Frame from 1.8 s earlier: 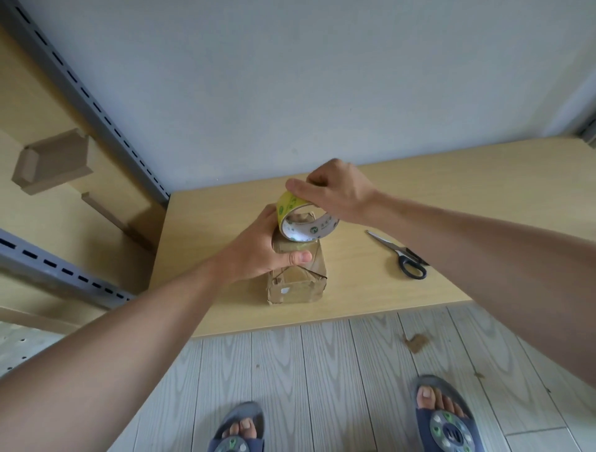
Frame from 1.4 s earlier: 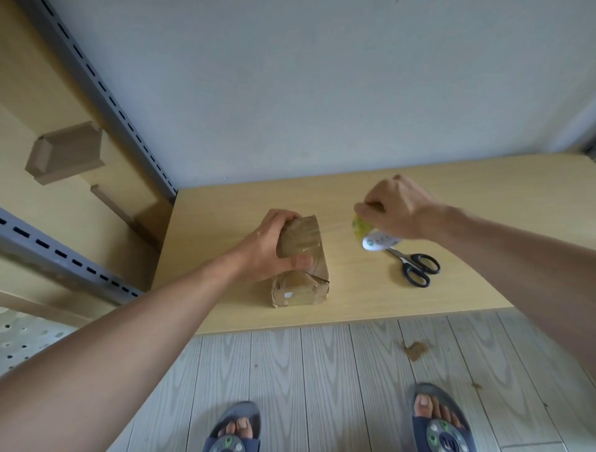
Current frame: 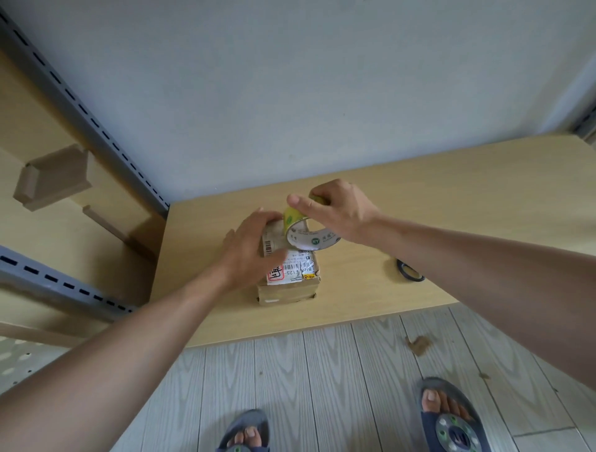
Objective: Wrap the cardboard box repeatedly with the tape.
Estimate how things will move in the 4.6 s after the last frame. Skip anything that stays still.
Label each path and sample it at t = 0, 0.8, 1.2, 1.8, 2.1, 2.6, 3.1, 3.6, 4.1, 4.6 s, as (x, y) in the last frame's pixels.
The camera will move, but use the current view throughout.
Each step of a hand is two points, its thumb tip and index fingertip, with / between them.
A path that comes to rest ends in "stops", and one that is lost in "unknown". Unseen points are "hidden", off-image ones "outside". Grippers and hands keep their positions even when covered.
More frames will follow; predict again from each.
small cardboard box: (288, 263) (284, 261) (284, 261) (315, 262) (307, 271) (294, 266) (293, 266) (292, 266) (302, 266) (311, 262)
yellow-green tape roll: (312, 227) (338, 234) (329, 245) (338, 215) (307, 225) (347, 233) (346, 237) (346, 246) (346, 253) (330, 226)
left hand: (291, 254)/(281, 222) (291, 261)/(270, 220) (296, 254)/(271, 219) (322, 263)/(298, 228) (314, 262)/(301, 223) (301, 268)/(282, 219) (296, 267)/(275, 214) (292, 265)/(287, 238) (347, 265)/(315, 204) (318, 268)/(293, 198)
right hand: (286, 197)/(331, 210) (319, 220)/(347, 225) (316, 238)/(342, 246) (328, 177)/(351, 201) (292, 189)/(326, 208) (321, 208)/(356, 214) (323, 217)/(358, 223) (325, 226)/(354, 239) (327, 236)/(354, 250) (310, 187)/(343, 205)

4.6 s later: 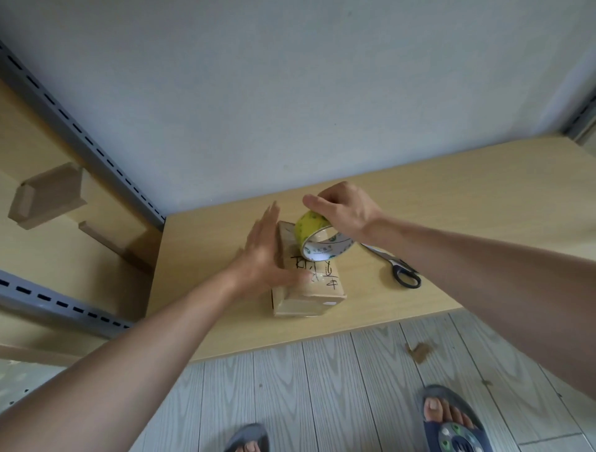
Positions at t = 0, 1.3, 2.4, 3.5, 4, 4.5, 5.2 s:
small cardboard box: (305, 272) (299, 274) (311, 278) (314, 270) (304, 271) (283, 279) (280, 276)
yellow-green tape roll: (323, 236) (347, 255) (294, 239) (362, 256) (354, 247) (291, 244) (343, 249)
left hand: (312, 278)/(287, 209) (300, 285)/(283, 230) (319, 281)/(291, 236) (331, 278)/(307, 224) (327, 262)/(291, 226) (288, 271)/(279, 223) (279, 281)/(261, 232)
right hand: (302, 197)/(335, 214) (328, 244)/(356, 250) (276, 188)/(317, 215) (344, 240)/(373, 243) (333, 216)/(365, 234) (268, 210)/(308, 227) (316, 229)/(350, 240)

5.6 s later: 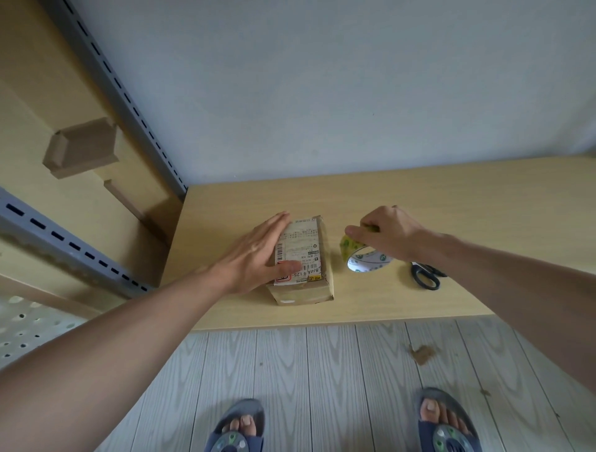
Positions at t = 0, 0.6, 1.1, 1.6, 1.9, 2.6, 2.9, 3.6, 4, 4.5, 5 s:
small cardboard box: (301, 259) (315, 259) (326, 258) (318, 257) (316, 250) (320, 253) (312, 251) (298, 255) (297, 251) (306, 249) (309, 248)
yellow-green tape roll: (366, 252) (375, 245) (350, 223) (345, 222) (388, 240) (369, 256) (364, 257) (311, 224) (324, 229) (363, 263) (358, 264)
left hand: (303, 264)/(289, 213) (347, 258)/(316, 213) (336, 261)/(330, 212) (326, 263)/(317, 206) (324, 265)/(312, 205) (358, 249)/(314, 203) (346, 260)/(333, 203) (293, 254)/(292, 202) (302, 259)/(286, 208) (303, 260)/(292, 208) (339, 280)/(313, 207)
right hand: (347, 229)/(377, 245) (363, 203)/(389, 231) (340, 189)/(371, 214) (342, 190)/(374, 211) (364, 221)/(397, 236) (355, 241)/(376, 251) (344, 239)/(373, 254) (304, 196)/(333, 223) (322, 198)/(351, 221) (348, 236)/(378, 254) (345, 240)/(375, 256)

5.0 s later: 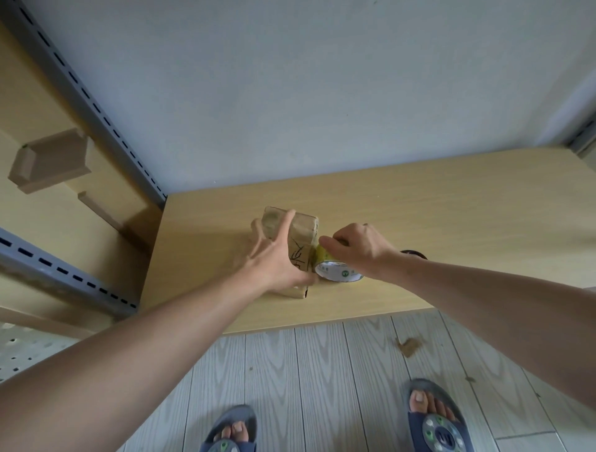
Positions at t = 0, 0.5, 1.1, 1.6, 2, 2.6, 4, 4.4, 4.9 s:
small cardboard box: (290, 250) (310, 259) (300, 256) (301, 254) (304, 255) (298, 246) (291, 251) (300, 251) (319, 260)
yellow-green tape roll: (338, 262) (319, 227) (344, 236) (374, 260) (364, 266) (335, 231) (351, 259) (358, 253) (353, 237)
left hand: (320, 279)/(292, 208) (325, 268)/(309, 192) (313, 269)/(311, 214) (310, 270)/(309, 216) (343, 263)/(305, 213) (299, 249)/(281, 189) (300, 253)/(279, 208) (319, 287)/(309, 207) (328, 284)/(313, 210)
right hand: (324, 240)/(354, 253) (307, 187)/(340, 224) (326, 207)/(363, 219) (350, 245)/(382, 257) (339, 251)/(369, 259) (326, 196)/(356, 219) (332, 242)/(358, 253) (336, 225)/(369, 240) (333, 202)/(370, 212)

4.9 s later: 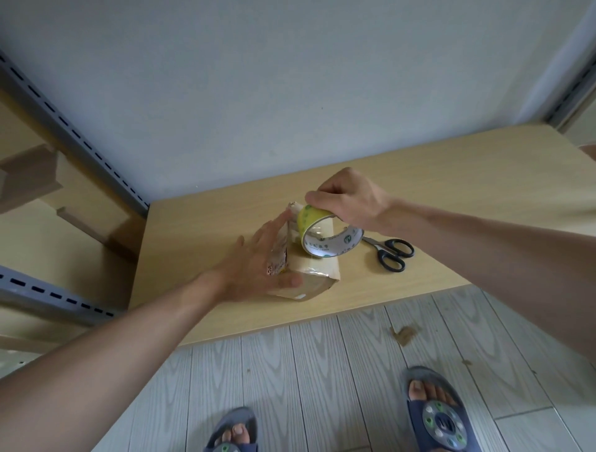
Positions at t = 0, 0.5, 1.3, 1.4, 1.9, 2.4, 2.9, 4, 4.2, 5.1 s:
small cardboard box: (300, 257) (295, 262) (278, 256) (277, 256) (279, 253) (281, 253) (254, 259) (256, 268) (256, 268) (264, 267)
yellow-green tape roll: (330, 231) (312, 229) (354, 257) (352, 258) (341, 265) (334, 260) (287, 245) (328, 261) (326, 267) (327, 268)
left hand: (308, 280)/(291, 207) (304, 267)/(304, 206) (279, 272)/(272, 213) (278, 272)/(271, 213) (299, 258)/(268, 212) (309, 283)/(296, 211) (256, 292)/(240, 228) (264, 289)/(249, 228) (265, 288)/(249, 227) (284, 299)/(281, 246)
right hand: (308, 198)/(344, 205) (300, 194)/(326, 216) (324, 238)/(364, 238) (325, 239)/(363, 243) (315, 251)/(347, 256) (306, 243)/(344, 246) (279, 218)/(307, 235) (304, 246)/(338, 244) (305, 253)/(337, 251) (307, 251)/(336, 258)

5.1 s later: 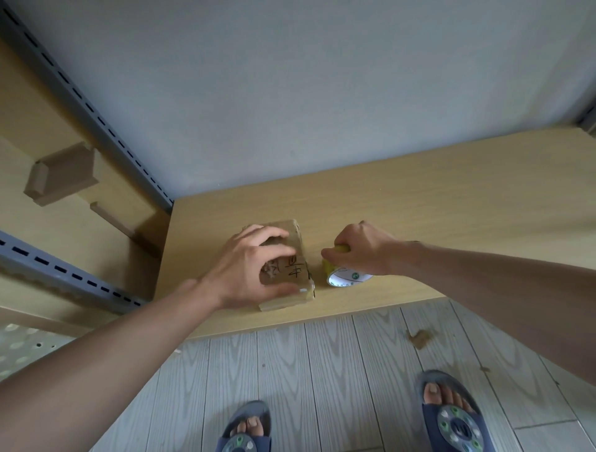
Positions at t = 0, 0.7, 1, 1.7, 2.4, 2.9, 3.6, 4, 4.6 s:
small cardboard box: (285, 264) (307, 258) (306, 277) (305, 257) (311, 253) (302, 276) (295, 261) stops
yellow-green tape roll: (346, 267) (335, 240) (319, 246) (375, 250) (368, 253) (304, 254) (332, 228) (350, 245) (337, 225)
left hand: (304, 295)/(302, 243) (309, 298)/(309, 220) (331, 279)/(314, 209) (322, 275)/(302, 211) (327, 283)/(321, 224) (302, 296)/(293, 220) (296, 292)/(291, 221) (296, 287)/(300, 231) (297, 289)/(294, 227)
right hand: (327, 249)/(356, 257) (318, 202)/(345, 222) (292, 211)/(331, 227) (347, 234)/(384, 233) (339, 222)/(374, 231) (275, 230)/(319, 233) (305, 223)/(343, 216) (324, 237)/(362, 233) (313, 222)/(353, 211)

